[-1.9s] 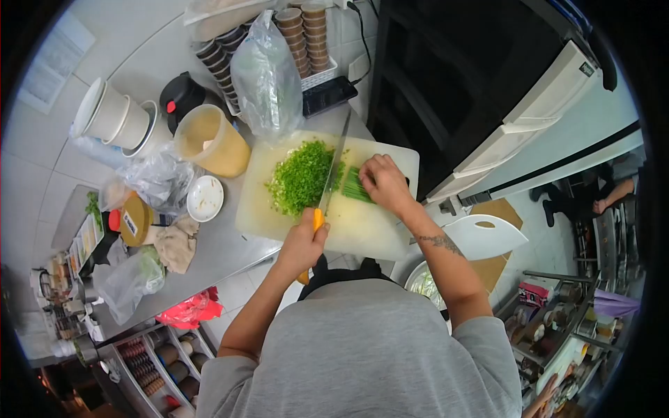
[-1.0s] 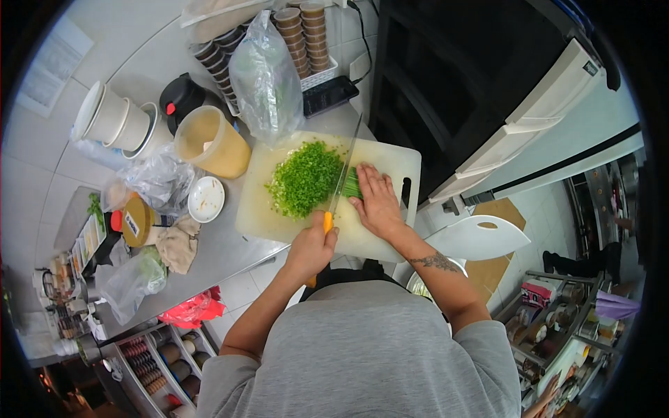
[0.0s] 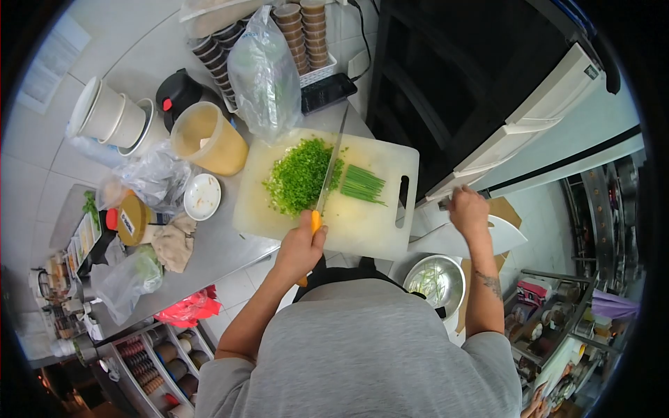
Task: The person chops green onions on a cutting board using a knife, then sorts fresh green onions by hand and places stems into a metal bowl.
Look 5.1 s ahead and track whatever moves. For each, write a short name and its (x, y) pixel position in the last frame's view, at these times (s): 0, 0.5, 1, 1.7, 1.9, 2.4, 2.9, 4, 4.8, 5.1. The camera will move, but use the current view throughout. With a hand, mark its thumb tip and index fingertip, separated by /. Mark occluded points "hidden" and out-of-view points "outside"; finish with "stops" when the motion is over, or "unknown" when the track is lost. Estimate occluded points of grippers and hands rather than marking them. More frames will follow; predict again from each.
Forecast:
knife with orange handle: (325, 188) (336, 188) (340, 193) (342, 192) (344, 189) (331, 179) (333, 179) (338, 190) (340, 192) (339, 177)
bunch of green onion stalks: (362, 184) (357, 182) (353, 184) (353, 184) (353, 183) stops
left hand: (324, 229)/(312, 222) (332, 227)/(321, 219) (336, 230)/(324, 221) (337, 227)/(326, 223) (341, 218)/(331, 210) (328, 210)/(316, 205) (331, 215)/(319, 210) (333, 220)/(322, 215) (336, 221)/(325, 215) (337, 206)/(326, 203)
right hand: (455, 203)/(452, 197) (356, 198)/(365, 164) (351, 195)/(357, 168) (351, 194)/(358, 167) (352, 195)/(357, 168) (342, 190)/(348, 161) (348, 192)/(353, 165) stops

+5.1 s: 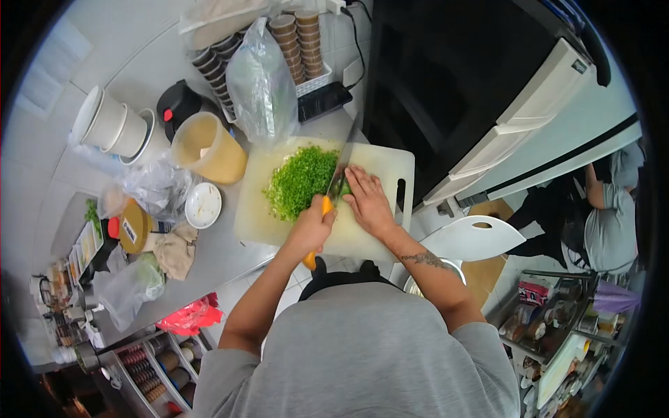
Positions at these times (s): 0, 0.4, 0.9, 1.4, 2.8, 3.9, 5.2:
left hand: (335, 212)/(324, 210) (329, 220)/(319, 216) (336, 231)/(322, 224) (342, 211)/(330, 207) (336, 221)/(324, 218) (332, 226)/(321, 219) (330, 227)/(321, 220)
right hand: (347, 195)/(349, 172) (356, 202)/(356, 181) (350, 199)/(354, 174) (351, 198)/(353, 176) (361, 199)/(361, 188) (395, 191)/(397, 187) (374, 183)/(374, 180)

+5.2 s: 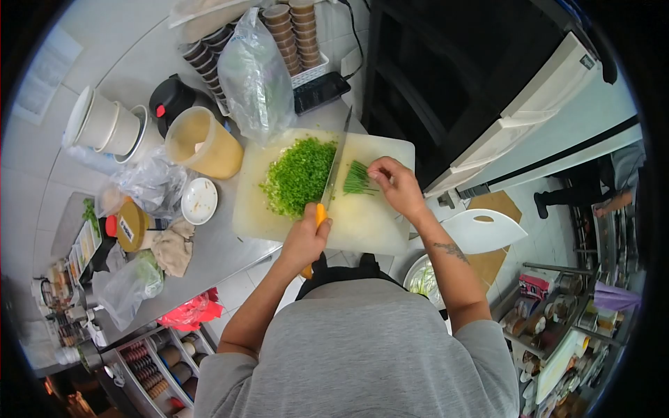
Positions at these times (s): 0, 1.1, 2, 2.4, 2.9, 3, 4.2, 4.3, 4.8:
knife with orange handle: (329, 185) (334, 185) (334, 186) (338, 187) (342, 193) (343, 190) (332, 192) (333, 192) (332, 183)
bunch of green onion stalks: (359, 179) (355, 179) (354, 180) (352, 178) (352, 180) (352, 180) (344, 182) stops
left hand: (328, 221)/(318, 215) (334, 221)/(323, 216) (333, 223)/(321, 216) (337, 223)/(325, 216) (341, 231)/(328, 224) (344, 220)/(333, 212) (330, 229)/(317, 222) (331, 226)/(318, 220) (329, 217)/(317, 213)
right hand: (373, 177)/(373, 173) (352, 194)/(354, 190) (350, 196)/(360, 161) (349, 191)/(357, 164) (350, 190)/(357, 165) (350, 191)/(356, 167) (346, 191)/(347, 168) stops

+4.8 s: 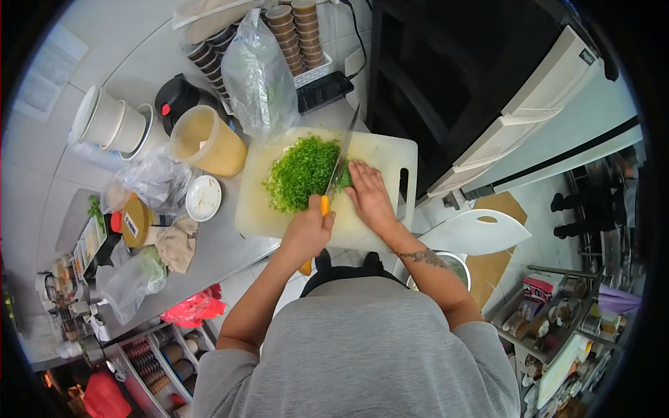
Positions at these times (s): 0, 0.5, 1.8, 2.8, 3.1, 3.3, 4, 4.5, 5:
left hand: (331, 215)/(318, 211) (341, 199)/(329, 194) (334, 220)/(322, 214) (333, 218)/(321, 214) (334, 219)/(322, 214) (334, 217)/(322, 213) (332, 217)/(320, 210) stops
right hand: (348, 189)/(352, 164) (350, 188)/(349, 170) (356, 180)/(356, 174) (354, 184)/(356, 172) (352, 187)/(354, 172) (351, 188)/(353, 173) (362, 185)/(362, 180) (360, 181)/(352, 173) (362, 177)/(361, 174)

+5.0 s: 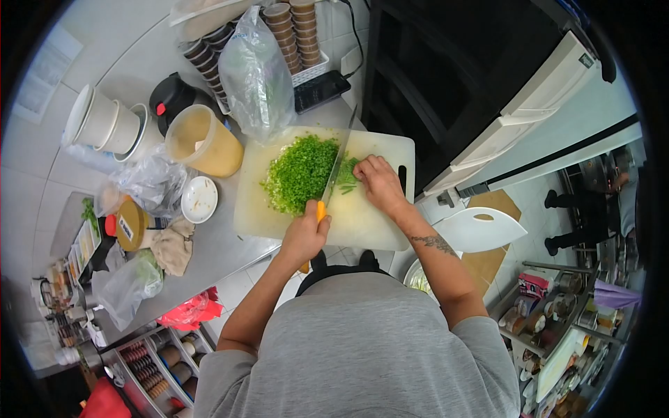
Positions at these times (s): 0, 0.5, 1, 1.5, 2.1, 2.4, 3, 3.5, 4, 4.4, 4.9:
right hand: (361, 176)/(359, 173) (367, 181)/(362, 176) (362, 174)/(360, 169) (354, 180)/(351, 174) (450, 204)/(445, 199) (360, 193)/(359, 188) (351, 188)/(352, 168) (356, 188)/(357, 171) (351, 185)/(352, 173) (356, 185)/(356, 175) (355, 182)/(357, 178)

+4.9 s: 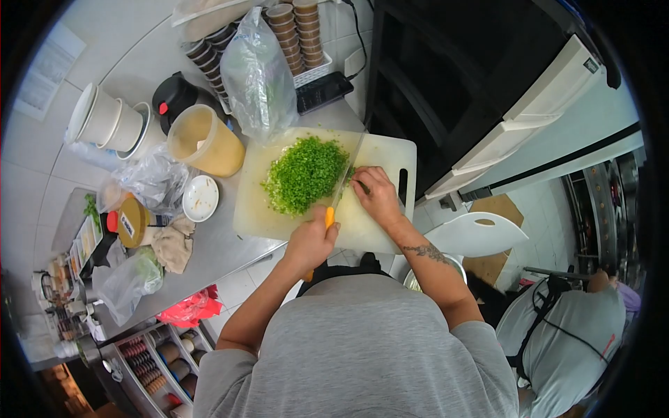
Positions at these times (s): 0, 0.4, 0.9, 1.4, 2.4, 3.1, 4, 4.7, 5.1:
knife with orange handle: (339, 189) (344, 176) (342, 187) (335, 179) (343, 181) (340, 188) (339, 186) (344, 173) (349, 182)
left hand: (336, 225)/(323, 220) (343, 206)/(330, 201) (337, 221)/(325, 216) (334, 209)/(322, 207) (340, 209)/(328, 200) (335, 221)/(323, 215) (334, 219)/(323, 214) (344, 198)/(333, 196) (344, 209)/(332, 202)

